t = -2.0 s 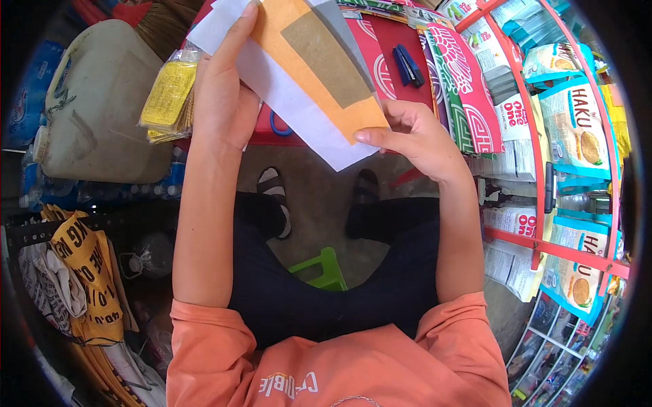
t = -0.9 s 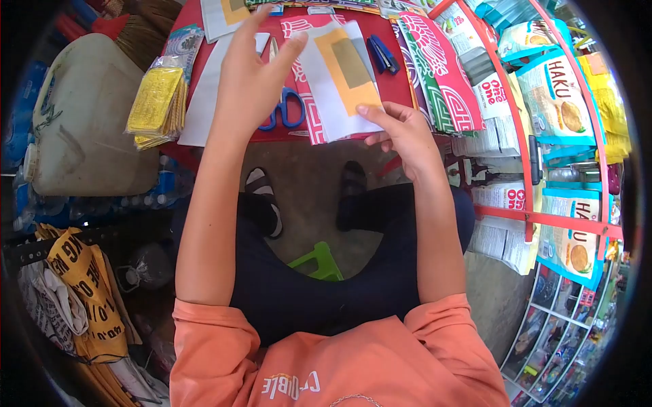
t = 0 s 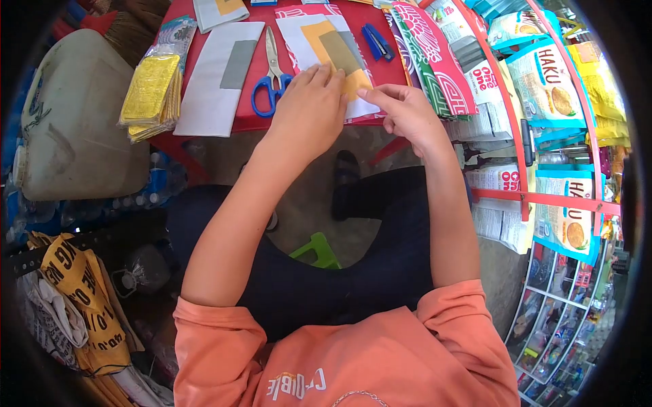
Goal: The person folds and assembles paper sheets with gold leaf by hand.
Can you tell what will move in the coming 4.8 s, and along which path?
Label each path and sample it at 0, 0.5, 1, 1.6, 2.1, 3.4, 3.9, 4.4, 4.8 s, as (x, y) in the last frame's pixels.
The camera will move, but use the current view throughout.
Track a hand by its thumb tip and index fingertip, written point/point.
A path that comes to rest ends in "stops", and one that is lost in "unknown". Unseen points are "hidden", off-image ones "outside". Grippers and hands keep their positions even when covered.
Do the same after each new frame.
white paper sheets with orange and gold-leaf patch: (328, 59) (331, 61) (330, 61) (333, 61) (332, 61) (327, 82) (330, 82) (338, 64) (338, 64)
left hand: (343, 96)/(340, 70) (343, 99)/(341, 72) (347, 100)/(340, 71) (346, 103)/(342, 74) (345, 101)/(344, 73) (351, 46)/(334, 21) (345, 52)/(343, 33) (367, 20)/outside (500, 320)/(491, 267)
right hand: (362, 94)/(365, 101) (371, 102)/(374, 92) (373, 101)/(377, 85) (376, 105)/(377, 91) (365, 104)/(370, 75) (359, 136)/(373, 98) (371, 181)/(385, 133) (383, 195)/(391, 150) (392, 170)/(393, 138)

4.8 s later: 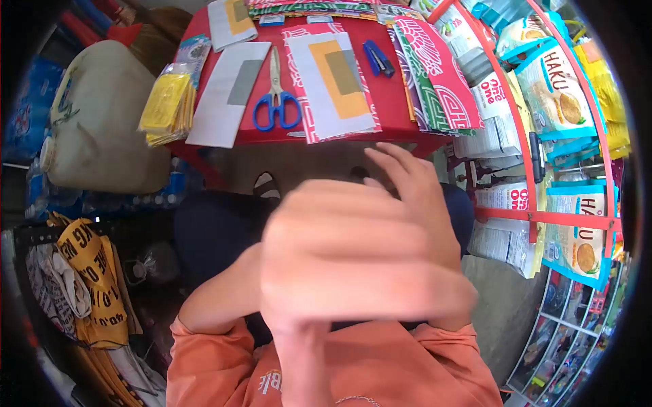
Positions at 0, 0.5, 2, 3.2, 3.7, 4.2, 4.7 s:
bunch of blue and green joss banknotes: hidden hidden hidden (209, 9) (370, 64) (367, 69) (365, 71)
left hand: (406, 340)/(429, 282) (408, 369)/(461, 302) (206, 55)/(179, 47) outside (361, 64)/(360, 65) (354, 68)/(353, 81) (295, 26)/(285, 22)
right hand: (375, 183)/(376, 151) (366, 178)/(362, 153) (335, 119)/(326, 98) (340, 111)/(334, 87) (400, 67)/(391, 69) (389, 75)/(387, 77) (386, 76)/(385, 78)

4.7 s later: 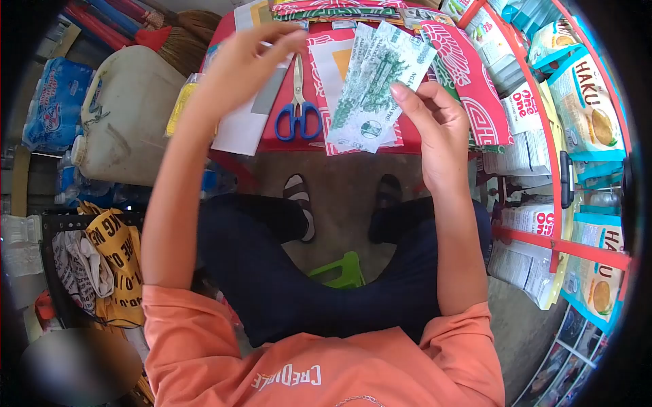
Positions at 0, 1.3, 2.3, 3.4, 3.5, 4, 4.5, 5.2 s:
bunch of blue and green joss banknotes: (377, 86) (367, 94) (363, 98) (372, 90) (368, 91) (314, 102) (346, 114) (354, 123)
left hand: (303, 41)/(299, 34) (226, 59)/(225, 53) (328, 108)/(332, 102) (370, 148)/(330, 87) (369, 149)/(349, 99) (299, 105)/(331, 102) (305, 104)/(330, 96) (326, 114)/(360, 118)
right hand: (398, 92)/(399, 94) (383, 98)/(390, 105) (394, 94)/(395, 94) (374, 106)/(405, 75) (360, 114)/(394, 74) (331, 133)/(354, 84) (378, 104)/(376, 98) (376, 105)/(370, 97)

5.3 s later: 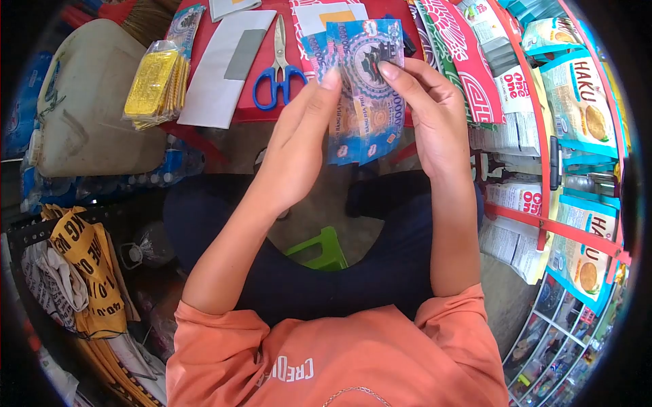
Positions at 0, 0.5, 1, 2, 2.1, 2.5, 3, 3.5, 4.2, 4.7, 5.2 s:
bunch of blue and green joss banknotes: (360, 90) (358, 90) (357, 87) (353, 81) (355, 81) (355, 83) (322, 79) (353, 81) (350, 77) (346, 76) (341, 70)
left hand: (328, 69)/(362, 76) (321, 70)/(347, 84) (336, 74)/(356, 89) (328, 69)/(356, 80) (328, 72)/(356, 80) (338, 79)/(356, 81) (295, 61)/(314, 57) (316, 94)/(316, 65) (344, 125)/(351, 89) (343, 127)/(349, 92) (339, 121)/(346, 91)
right hand: (388, 70)/(379, 60) (385, 75)/(377, 65) (385, 78)/(378, 65) (378, 70)/(372, 63) (381, 70)/(372, 64) (378, 74)/(370, 65) (360, 105)/(358, 87) (374, 82)/(384, 59) (372, 88)/(380, 63) (368, 92)/(376, 67) (363, 104)/(354, 79)

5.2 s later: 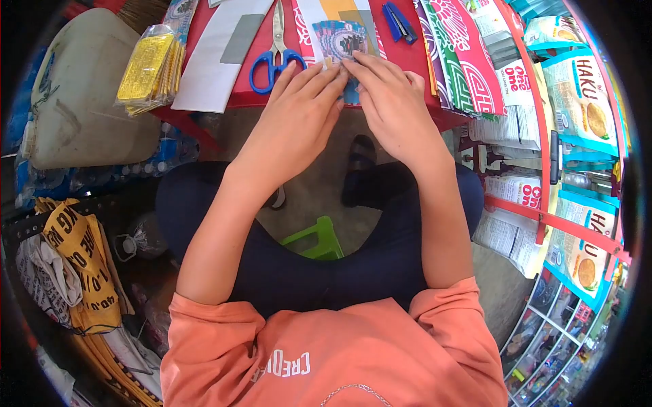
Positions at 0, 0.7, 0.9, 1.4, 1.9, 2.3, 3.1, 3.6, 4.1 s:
bunch of blue and green joss banknotes: (342, 53) (343, 62) (349, 62) (364, 26) stops
clear plastic packet of gold foil cards: (142, 63) (142, 63) (145, 61) (285, 19) (352, 48) (343, 56) (347, 66) (353, 66) (273, 30)
folded gold foil card with cardboard backing: hidden hidden hidden hidden hidden hidden hidden (375, 67) (424, 33)
left hand: (339, 104)/(347, 74) (177, 51)/(117, 32) (161, 67)/(118, 52) (272, 57)/outside (330, 85)/(345, 19) (328, 89)/(347, 21) (337, 91)/(352, 31) (340, 94)/(360, 34) (279, 57)/outside
right hand: (364, 89)/(355, 64) (365, 79)/(365, 44) (365, 82)/(368, 46) (406, 50)/(402, 21) (414, 60)/(407, 46) (406, 72)/(390, 63) (388, 81)/(383, 64) (387, 79)/(395, 71) (463, 42)/(455, 43)

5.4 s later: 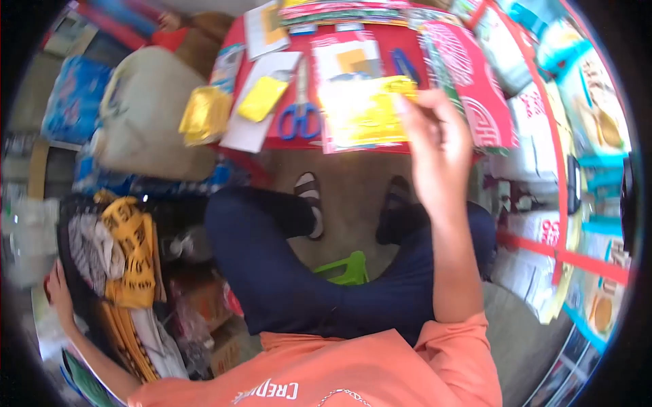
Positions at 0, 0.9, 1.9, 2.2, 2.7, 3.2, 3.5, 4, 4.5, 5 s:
folded gold foil card with cardboard backing: (369, 112) (369, 116) (363, 120) (363, 120) (373, 103) (357, 131) (342, 119) (336, 111) (333, 132) (374, 165)
left hand: (58, 274)/(54, 259) (60, 261)/(56, 265) (60, 263)/(54, 266) (61, 264)/(54, 262) (77, 214)/(71, 196) (362, 163)/(350, 104) (343, 157)/(340, 104) (284, 94)/(314, 89) (294, 99)/(321, 103) (307, 163)/(327, 175)
right hand: (402, 108)/(404, 107) (390, 112)/(400, 115) (384, 115)/(393, 116) (385, 115)/(394, 115) (403, 96)/(402, 101) (367, 120)/(373, 113) (343, 130)/(356, 90) (381, 105)/(381, 87) (357, 143)/(353, 121) (407, 186)/(399, 166)

